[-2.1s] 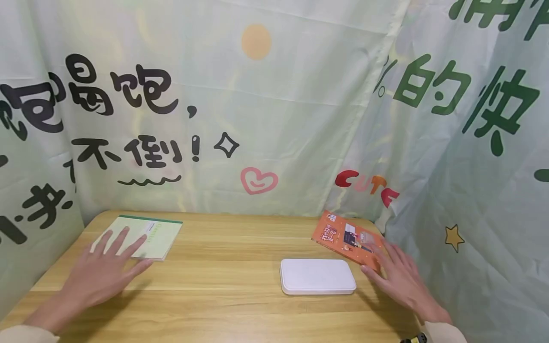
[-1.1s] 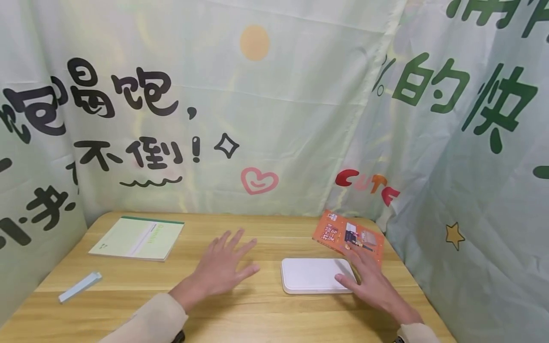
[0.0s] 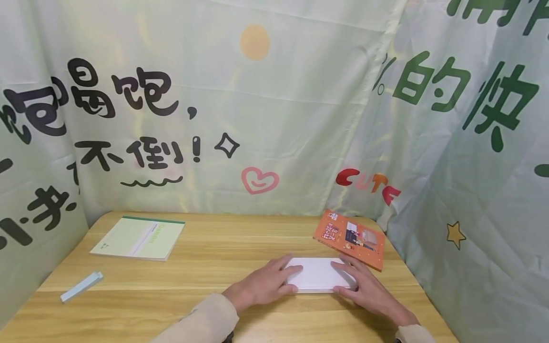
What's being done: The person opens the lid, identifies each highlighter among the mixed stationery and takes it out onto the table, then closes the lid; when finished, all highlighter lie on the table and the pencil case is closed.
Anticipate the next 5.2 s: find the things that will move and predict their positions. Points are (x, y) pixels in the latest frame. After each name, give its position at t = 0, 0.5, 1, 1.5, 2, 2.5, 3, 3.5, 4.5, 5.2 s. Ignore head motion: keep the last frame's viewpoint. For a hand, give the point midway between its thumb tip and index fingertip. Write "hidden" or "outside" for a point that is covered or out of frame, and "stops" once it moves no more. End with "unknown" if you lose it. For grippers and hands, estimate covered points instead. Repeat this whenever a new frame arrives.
white plastic pencil case: (319, 274) (310, 274) (288, 273) (282, 272) (282, 272) (282, 273) (282, 272) (281, 269) (282, 263) (281, 260)
left hand: (305, 280) (293, 279) (270, 277) (264, 280) (267, 279) (267, 272) (265, 259) (263, 248) (253, 253) (261, 264)
right hand: (336, 277) (327, 277) (307, 276) (302, 277) (302, 276) (303, 275) (316, 261) (319, 265) (308, 261) (304, 269)

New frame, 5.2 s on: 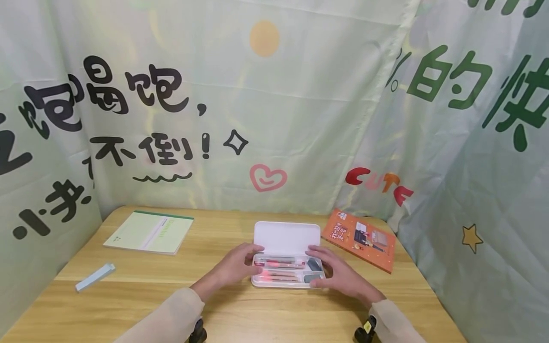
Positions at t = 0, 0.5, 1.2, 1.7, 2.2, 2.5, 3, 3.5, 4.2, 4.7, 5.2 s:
orange highlighter: (279, 273) (279, 273) (279, 275) (274, 271) (231, 248) (221, 247) stops
left hand: (268, 261) (267, 269) (266, 278) (261, 269) (223, 249) (214, 248) (217, 247) (213, 246) (230, 246) (267, 284) (266, 287)

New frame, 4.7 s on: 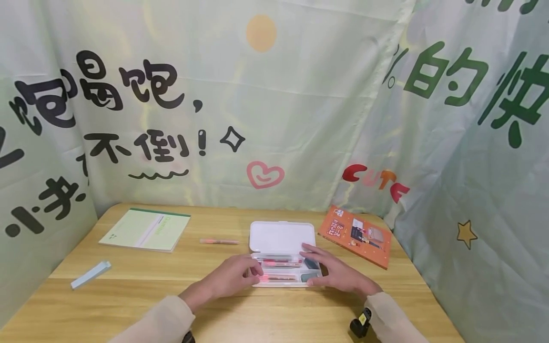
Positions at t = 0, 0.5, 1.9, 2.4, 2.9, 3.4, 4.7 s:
orange highlighter: (277, 279) (277, 278) (272, 277) (232, 252) (219, 250) stops
left hand: (264, 280) (263, 284) (262, 276) (221, 253) (207, 251) stops

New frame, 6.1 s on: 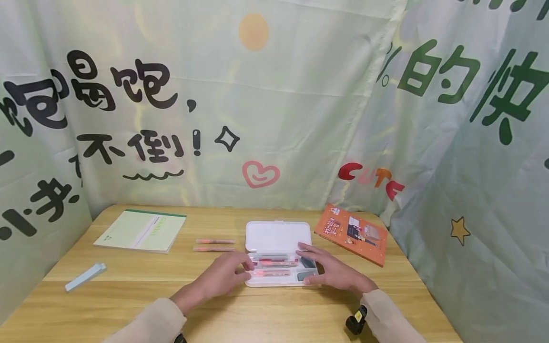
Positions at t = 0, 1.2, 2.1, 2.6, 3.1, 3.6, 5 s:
pink-orange highlighter: (271, 273) (273, 277) (257, 271) (226, 255) (213, 260) stops
left hand: (256, 275) (261, 276) (246, 269) (217, 256) (200, 260) stops

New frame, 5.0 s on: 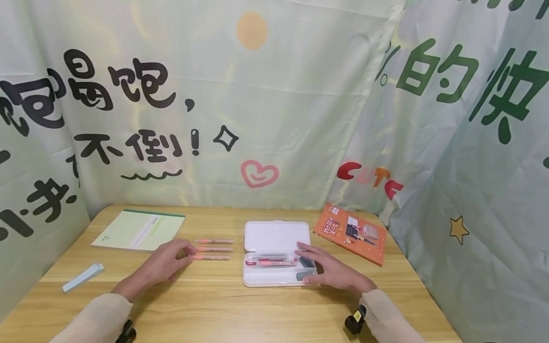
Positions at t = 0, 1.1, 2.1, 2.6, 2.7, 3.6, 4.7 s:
gray-green highlighter: (274, 264) (274, 264) (274, 266) (271, 266) (271, 266) (214, 262) (208, 268)
left hand: (197, 259) (241, 261) (258, 273) (257, 272) (258, 271) (201, 262) (197, 271)

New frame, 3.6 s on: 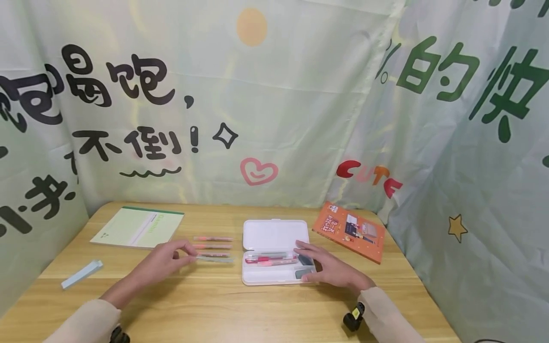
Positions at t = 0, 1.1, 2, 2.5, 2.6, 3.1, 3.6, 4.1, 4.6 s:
pink highlighter: (277, 262) (277, 262) (277, 262) (277, 262) (279, 261) (278, 263) (273, 262) (231, 252) (209, 273)
left hand: (200, 259) (196, 268) (246, 260) (267, 268) (268, 269) (265, 268) (263, 264) (220, 255) (196, 274)

